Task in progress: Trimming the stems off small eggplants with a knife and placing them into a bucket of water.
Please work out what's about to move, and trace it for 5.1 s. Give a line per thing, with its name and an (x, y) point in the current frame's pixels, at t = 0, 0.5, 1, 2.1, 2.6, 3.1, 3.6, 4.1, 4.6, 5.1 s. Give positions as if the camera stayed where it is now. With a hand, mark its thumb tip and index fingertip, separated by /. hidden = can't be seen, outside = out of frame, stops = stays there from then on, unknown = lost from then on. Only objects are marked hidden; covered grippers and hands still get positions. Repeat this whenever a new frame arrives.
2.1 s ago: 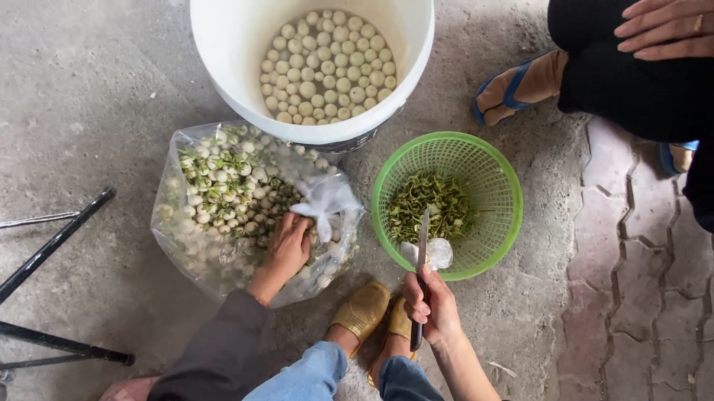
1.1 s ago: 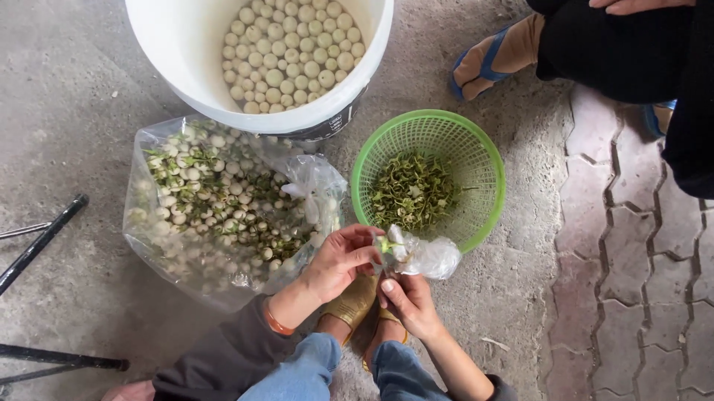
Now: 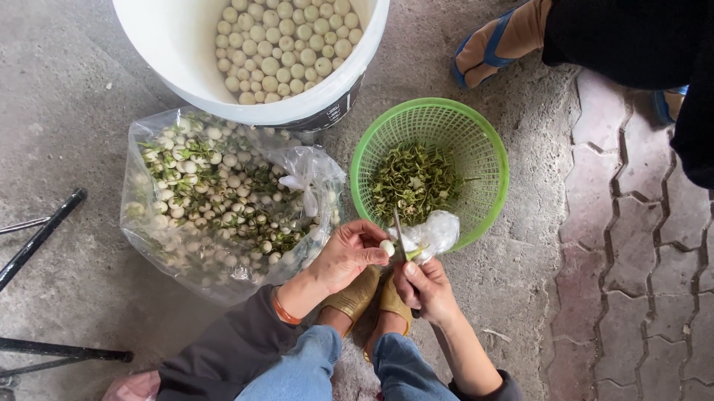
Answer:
black-handled knife: (402, 251) (405, 255) (411, 250) (383, 271) (383, 269) (430, 247) (421, 248) (426, 255) (429, 259) (367, 271)
handful of small white eggplants: hidden hidden hidden (372, 254) (375, 248) (320, 232) hidden hidden hidden hidden
left hand: (388, 255)/(387, 236) (371, 243)/(378, 231) (286, 176)/(281, 169) (381, 269)/(379, 246) (376, 249)/(384, 239) (319, 214)/(329, 209) (280, 202)/(276, 190) (280, 195)/(276, 205) (249, 206)/(255, 193) (349, 250)/(354, 233)
right hand: (408, 256)/(402, 277) (405, 254)/(402, 288) (410, 248)/(405, 272) (378, 277)/(380, 264) (389, 276)/(381, 272) (439, 230)/(432, 268) (431, 233)/(425, 270) (435, 241)/(429, 275) (437, 242)/(431, 277) (365, 282)/(363, 296)

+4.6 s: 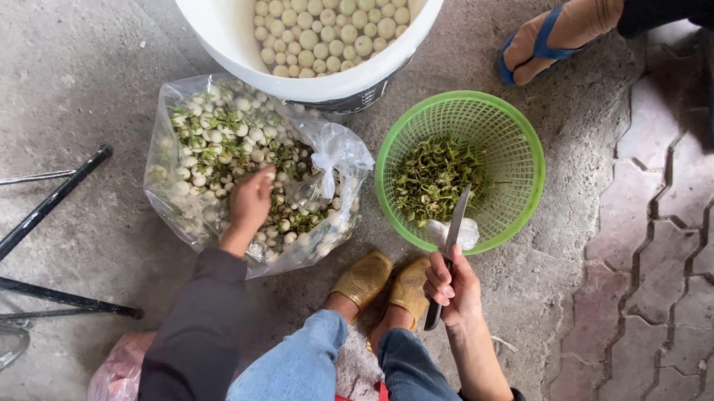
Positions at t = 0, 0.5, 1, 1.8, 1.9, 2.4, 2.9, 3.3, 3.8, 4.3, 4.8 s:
black-handled knife: (448, 256) (384, 261) (399, 262) (428, 266) (410, 267) (446, 245) (434, 247) (417, 256) (388, 277) (391, 274) (411, 272)
handful of small white eggplants: hidden (371, 232) (384, 250) (388, 243) (386, 245) (263, 172) hidden hidden hidden hidden hidden
handful of small white eggplants: hidden hidden hidden hidden hidden hidden hidden (292, 206) (362, 254) (366, 255) (376, 256)
left hand: (270, 180)/(277, 168) (368, 238)/(375, 221) (396, 261)/(400, 248) (391, 244)/(403, 234) (391, 245)/(404, 236) (297, 180)/(290, 175) (299, 208)/(297, 203) (302, 205)/(304, 188) (384, 268)/(384, 252) (388, 268)/(389, 253) (405, 265)/(404, 253)
right hand: (459, 241)/(448, 275) (381, 271)/(376, 285) (402, 279)/(397, 276) (431, 263)/(424, 295) (411, 270)/(410, 302) (451, 244)/(439, 255) (438, 243)/(428, 254) (418, 250)/(409, 280) (387, 289)/(387, 310) (399, 291)/(396, 301) (415, 281)/(411, 274)

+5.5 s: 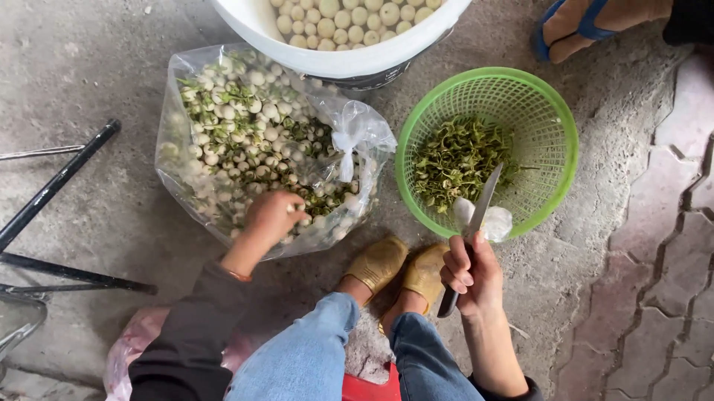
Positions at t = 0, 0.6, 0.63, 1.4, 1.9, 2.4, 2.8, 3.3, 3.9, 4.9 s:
black-handled knife: (469, 238) (411, 257) (409, 259) (409, 252) (469, 237) (465, 238) (453, 245) (451, 239) (425, 248) (450, 237)
handful of small white eggplants: (295, 208) (344, 212) (355, 216) (386, 238) (403, 217) (420, 228) (367, 217) hidden hidden hidden
handful of small white eggplants: hidden hidden hidden hidden hidden hidden hidden hidden (302, 172) (397, 258)
left hand: (305, 212)/(303, 204) (340, 210)/(349, 196) (354, 217)/(363, 202) (404, 257)/(407, 239) (428, 241)/(427, 214) (437, 245)/(439, 219) (369, 192)/(373, 204) (295, 157)/(294, 154) (305, 161)/(310, 146) (413, 256)/(419, 250)
right hand: (489, 219)/(472, 260) (410, 261)/(407, 284) (407, 262)/(406, 286) (412, 266)/(413, 259) (467, 231)/(455, 267) (469, 235)/(453, 246) (456, 243)/(441, 263) (451, 241)/(444, 252) (423, 251)/(417, 236) (427, 272)/(427, 253)

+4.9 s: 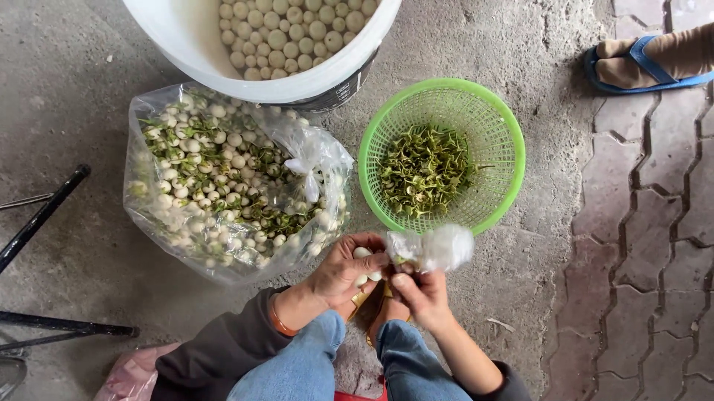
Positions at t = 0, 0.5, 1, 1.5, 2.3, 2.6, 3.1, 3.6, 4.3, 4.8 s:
black-handled knife: (417, 239) (428, 233) (419, 243) (363, 234) (351, 190) (366, 194) (499, 154) hidden hidden hidden
clear plastic bag of eggplants: (233, 180) (233, 180) (233, 180) (232, 187) (225, 184) (233, 189) (229, 189) (228, 191) (223, 194) (220, 205)
handful of small white eggplants: (367, 265) (346, 223) hidden hidden hidden hidden hidden hidden hidden hidden
left hand: (382, 261)/(387, 255) (350, 196)/(363, 192) (284, 163)/(252, 147) (270, 205)/(278, 208) (275, 226)/(287, 221) (262, 220)/(271, 225) (230, 251)/(233, 266) (253, 253)/(264, 259) (264, 268)/(277, 269) (271, 271)/(277, 282)
right hand: (400, 276)/(398, 257) (429, 231)/(420, 261) (412, 242)/(409, 254) (359, 250)/(372, 257) (335, 194)/(344, 203) (368, 204)/(373, 217) (490, 180)/(482, 194) (294, 213)/(298, 182) (305, 184)/(311, 182) (164, 133)/(165, 132)

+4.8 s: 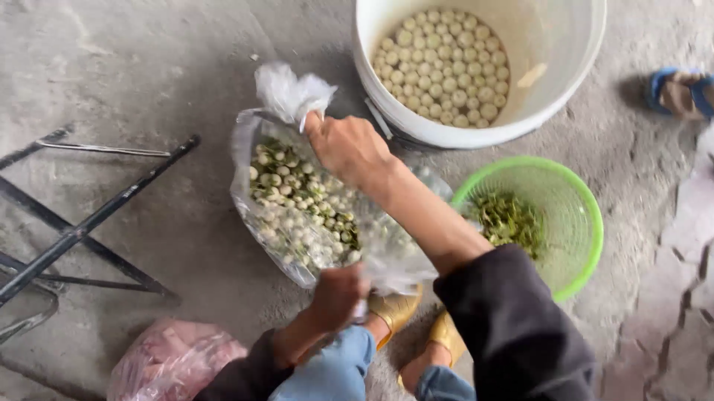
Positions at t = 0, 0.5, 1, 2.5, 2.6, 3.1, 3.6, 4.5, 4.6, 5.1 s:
black-handled knife: hidden hidden hidden (255, 56) (250, 98) (381, 198) (445, 247) (488, 270) (489, 270) (496, 278)
clear plastic bag of eggplants: (332, 203) (326, 199) (324, 201) (325, 209) (335, 213) (329, 200) (327, 196) (323, 186) stops
left hand: (354, 275)/(353, 287) (311, 255)/(313, 272) (337, 266)/(337, 278) (315, 251)/(313, 257) (271, 180)/(285, 178) (360, 197)/(345, 171) (361, 265)/(363, 272) (352, 193)/(348, 179) (385, 197)/(384, 176) (475, 257)/(478, 241)
right hand: (324, 131)/(320, 130) (377, 181)/(356, 164) (327, 158)/(329, 153) (311, 99)/(304, 83) (292, 133)/(292, 109) (444, 219)/(440, 204) (450, 255)/(452, 256) (486, 260)/(490, 274) (485, 261)/(489, 275) (494, 286)/(487, 298)

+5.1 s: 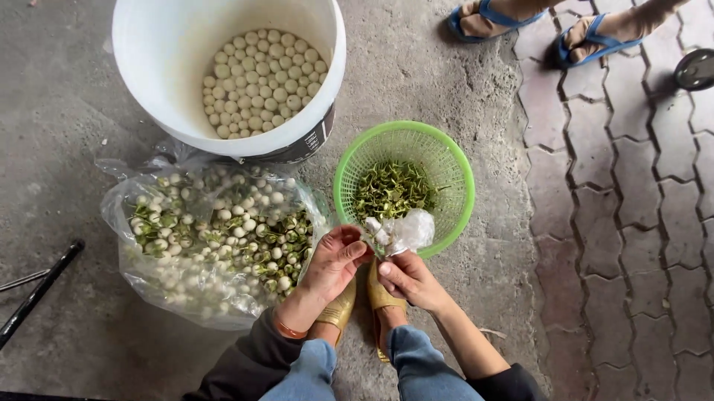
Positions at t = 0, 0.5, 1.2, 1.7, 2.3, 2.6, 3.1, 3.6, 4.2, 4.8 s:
black-handled knife: (382, 257) (380, 263) (397, 276) (424, 247) (389, 248) (375, 262) (363, 275) (396, 255) (387, 271) (400, 258)
handful of small white eggplants: hidden hidden hidden hidden hidden (315, 242) (354, 265) (365, 259) (358, 255) hidden
left hand: (363, 246)/(363, 231) (368, 257)/(361, 245) (381, 249)/(372, 234) (317, 233)/(312, 222) (297, 250)/(297, 238) (318, 247)/(315, 228) (364, 274)/(361, 260) (372, 265)/(377, 253) (363, 262)/(364, 244) (296, 233)/(286, 227)
right hand: (381, 265)/(382, 278) (377, 269)/(374, 265) (397, 266)/(388, 282) (422, 246)/(420, 257) (391, 243)/(388, 262) (372, 257)/(374, 289) (366, 278)/(370, 290) (400, 251)/(390, 243) (387, 263)/(385, 281) (394, 240)/(393, 275)

